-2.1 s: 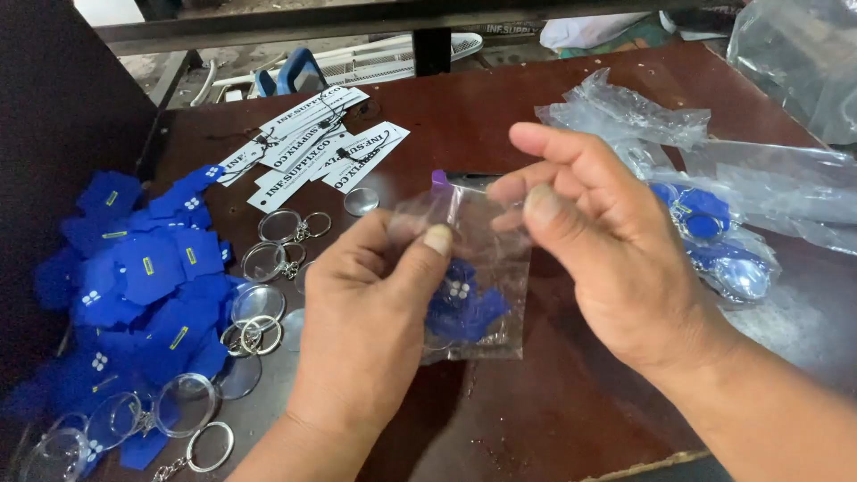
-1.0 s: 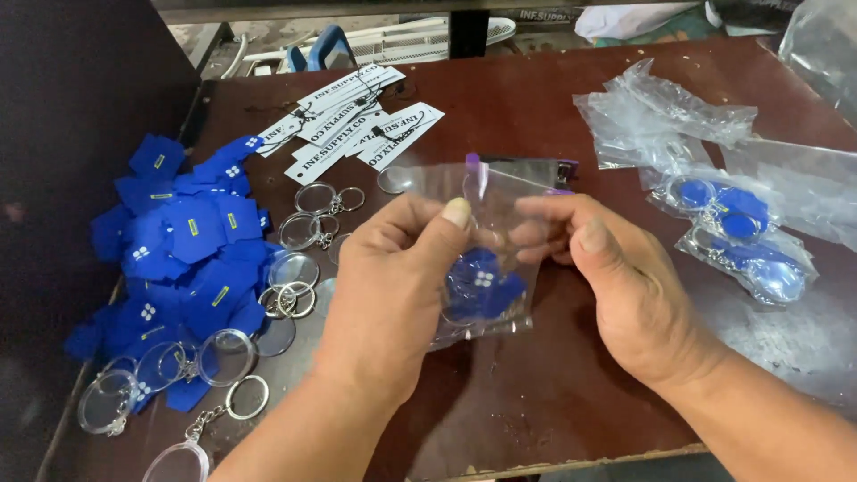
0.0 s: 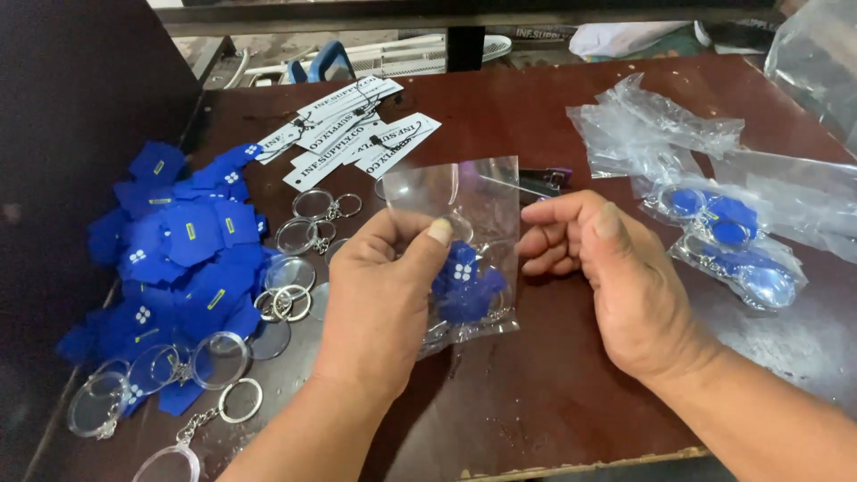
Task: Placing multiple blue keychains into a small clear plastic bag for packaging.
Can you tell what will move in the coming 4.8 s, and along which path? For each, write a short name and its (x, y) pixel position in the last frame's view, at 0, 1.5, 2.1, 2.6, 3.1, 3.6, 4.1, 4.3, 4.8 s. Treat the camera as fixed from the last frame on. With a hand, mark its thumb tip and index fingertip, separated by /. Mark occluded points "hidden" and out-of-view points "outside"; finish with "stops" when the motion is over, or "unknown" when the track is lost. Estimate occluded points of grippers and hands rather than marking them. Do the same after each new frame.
small clear plastic bag with blue keychains: (458, 260) (465, 261) (476, 256) (482, 200) (456, 224) (459, 223) (473, 248) (486, 258) (497, 265)
left hand: (442, 226)/(445, 248) (436, 244)/(450, 242) (450, 242)/(453, 240) (479, 271)/(463, 264) (469, 245)/(453, 225) (474, 261)/(456, 238) (470, 285)/(464, 246) (478, 296)/(482, 263) (490, 260)/(483, 262)
right hand: (606, 212)/(524, 218) (535, 243)/(511, 227) (506, 280)/(493, 269) (531, 246)/(534, 210) (512, 252)/(510, 237) (505, 269)/(495, 252) (531, 243)/(502, 235) (527, 244)/(500, 236) (515, 245)/(504, 251)

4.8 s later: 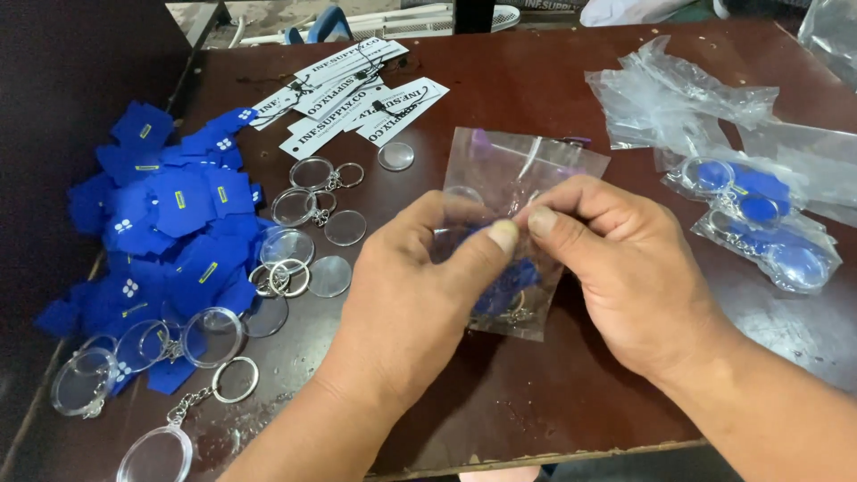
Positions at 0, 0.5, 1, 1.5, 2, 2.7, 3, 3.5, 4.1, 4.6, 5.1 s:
small clear plastic bag with blue keychains: (512, 238) (515, 235) (528, 221) (508, 191) (509, 211) (528, 257) (514, 261) (527, 269) (522, 266) (531, 243) (529, 261)
left hand: (506, 231)/(497, 234) (476, 211)/(485, 213) (497, 198)/(487, 194) (471, 175)/(479, 192) (461, 180)/(472, 203) (511, 212)/(511, 223) (484, 202)/(483, 217) (476, 187)/(481, 203) (435, 145)/(474, 172) (532, 192)/(501, 221) (522, 218)/(499, 239)
right hand: (531, 217)/(518, 223) (540, 209)/(525, 214) (561, 196)/(551, 200) (660, 164)/(601, 170) (662, 177)/(573, 180) (542, 207)/(530, 217) (544, 218)/(525, 219) (547, 236)/(534, 201) (549, 248)/(526, 219) (557, 232)/(541, 195) (555, 182)/(520, 173)

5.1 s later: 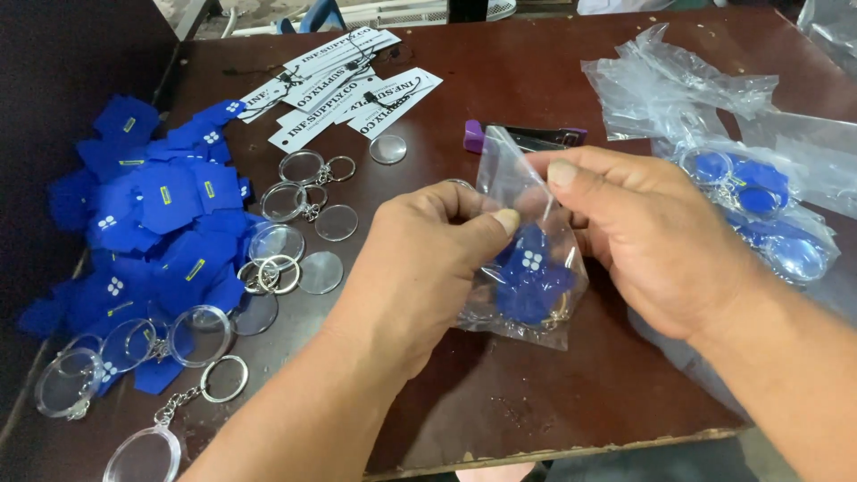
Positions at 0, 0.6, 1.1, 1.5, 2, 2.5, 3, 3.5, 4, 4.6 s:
small clear plastic bag with blue keychains: (525, 254) (530, 272) (533, 275) (536, 271) (543, 281) (527, 265) (490, 184) (476, 193) (493, 202) (508, 247)
left hand: (518, 211)/(494, 233) (514, 241)/(512, 252) (505, 255)/(518, 252) (511, 258)/(520, 253) (529, 225)/(511, 250) (507, 202)/(496, 236) (469, 153)/(477, 176) (442, 151)/(446, 181) (461, 159)/(473, 178) (479, 175)/(485, 197)
right hand: (552, 174)/(516, 165) (533, 180)/(516, 186) (524, 186)/(526, 192) (531, 179)/(534, 186) (525, 195)/(530, 192) (526, 204)/(527, 206) (609, 160)/(537, 173) (660, 146)/(535, 165) (633, 158)/(525, 175) (518, 220)/(517, 232)

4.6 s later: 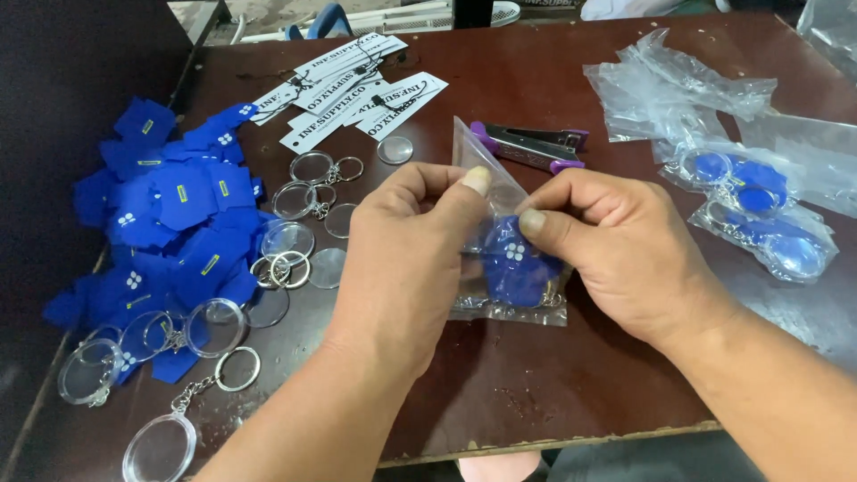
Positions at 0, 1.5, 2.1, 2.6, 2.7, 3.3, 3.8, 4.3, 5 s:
small clear plastic bag with blue keychains: (509, 244) (520, 271) (515, 272) (513, 269) (515, 270) (520, 290) (518, 315) (513, 285) (515, 283)
left hand: (481, 173)/(487, 195) (508, 226)/(513, 224) (491, 227)/(500, 218) (480, 231)/(493, 217) (483, 231)/(497, 222) (487, 251)/(510, 240) (483, 270)/(515, 267) (477, 252)/(498, 245) (493, 245)/(487, 257)
right hand: (519, 218)/(518, 229) (523, 214)/(520, 206) (520, 213)/(517, 204) (524, 216)/(520, 203) (524, 214)/(516, 206) (525, 213)/(526, 216) (529, 206)/(521, 207) (523, 225)/(506, 208) (515, 228)/(505, 218)

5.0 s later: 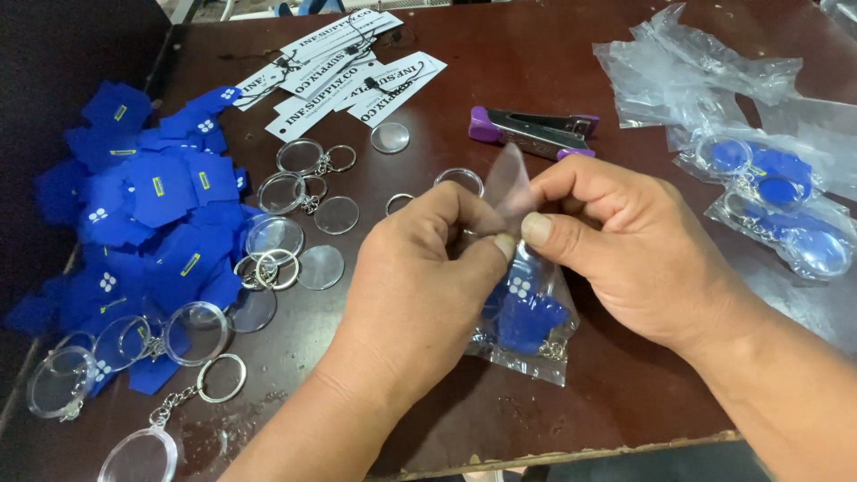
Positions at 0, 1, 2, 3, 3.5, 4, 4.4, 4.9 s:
small clear plastic bag with blue keychains: (522, 284) (502, 239) (511, 257) (514, 270) (463, 173) (431, 152) (458, 196) (468, 202)
left hand: (499, 243)/(493, 256) (471, 166)/(458, 195) (492, 207)/(490, 231) (486, 223)/(496, 230) (453, 161)/(452, 173) (416, 152)/(418, 172) (435, 158)/(436, 182) (444, 161)/(446, 181)
right hand: (522, 224)/(511, 213) (636, 137)/(546, 160) (542, 189)/(504, 198) (504, 215)/(500, 213) (581, 143)/(525, 161) (627, 127)/(532, 156) (647, 134)/(538, 145) (651, 137)/(524, 146)

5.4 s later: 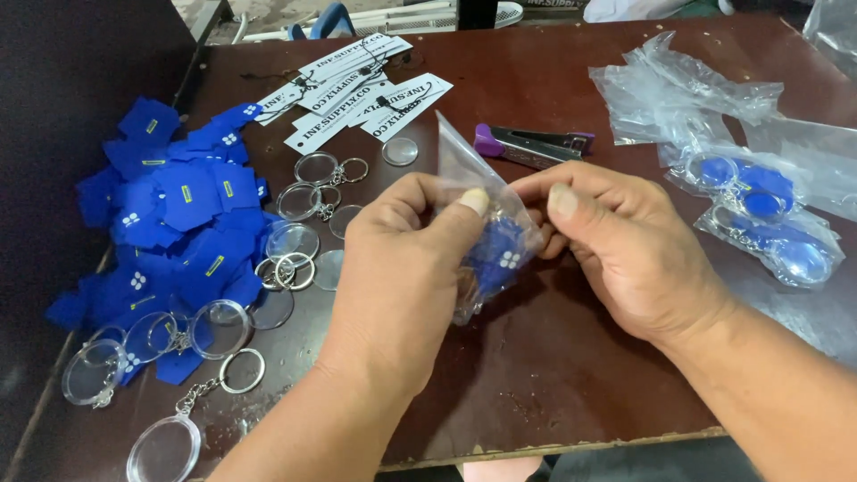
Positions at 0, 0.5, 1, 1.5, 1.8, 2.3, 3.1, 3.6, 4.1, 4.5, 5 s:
small clear plastic bag with blue keychains: (485, 230) (493, 225) (515, 228) (509, 234) (491, 230) (483, 249) (488, 250) (517, 295) (513, 281) (518, 282) (526, 284)
left hand: (479, 195)/(476, 219) (431, 157)/(475, 197) (502, 210)/(495, 228) (481, 201)/(476, 227) (451, 185)/(479, 201) (397, 144)/(457, 196) (454, 211)/(470, 204) (504, 244)/(494, 180) (500, 227)/(473, 258) (499, 219)/(490, 253) (501, 220)/(514, 246)
right hand: (548, 197)/(504, 202) (508, 235)/(496, 185) (529, 195)/(515, 206) (527, 208)/(516, 204) (531, 210)/(523, 183) (507, 232)/(486, 202) (517, 229)/(493, 199) (505, 215)/(508, 224) (516, 219)/(517, 218) (529, 224)/(522, 207) (542, 217)/(535, 205)

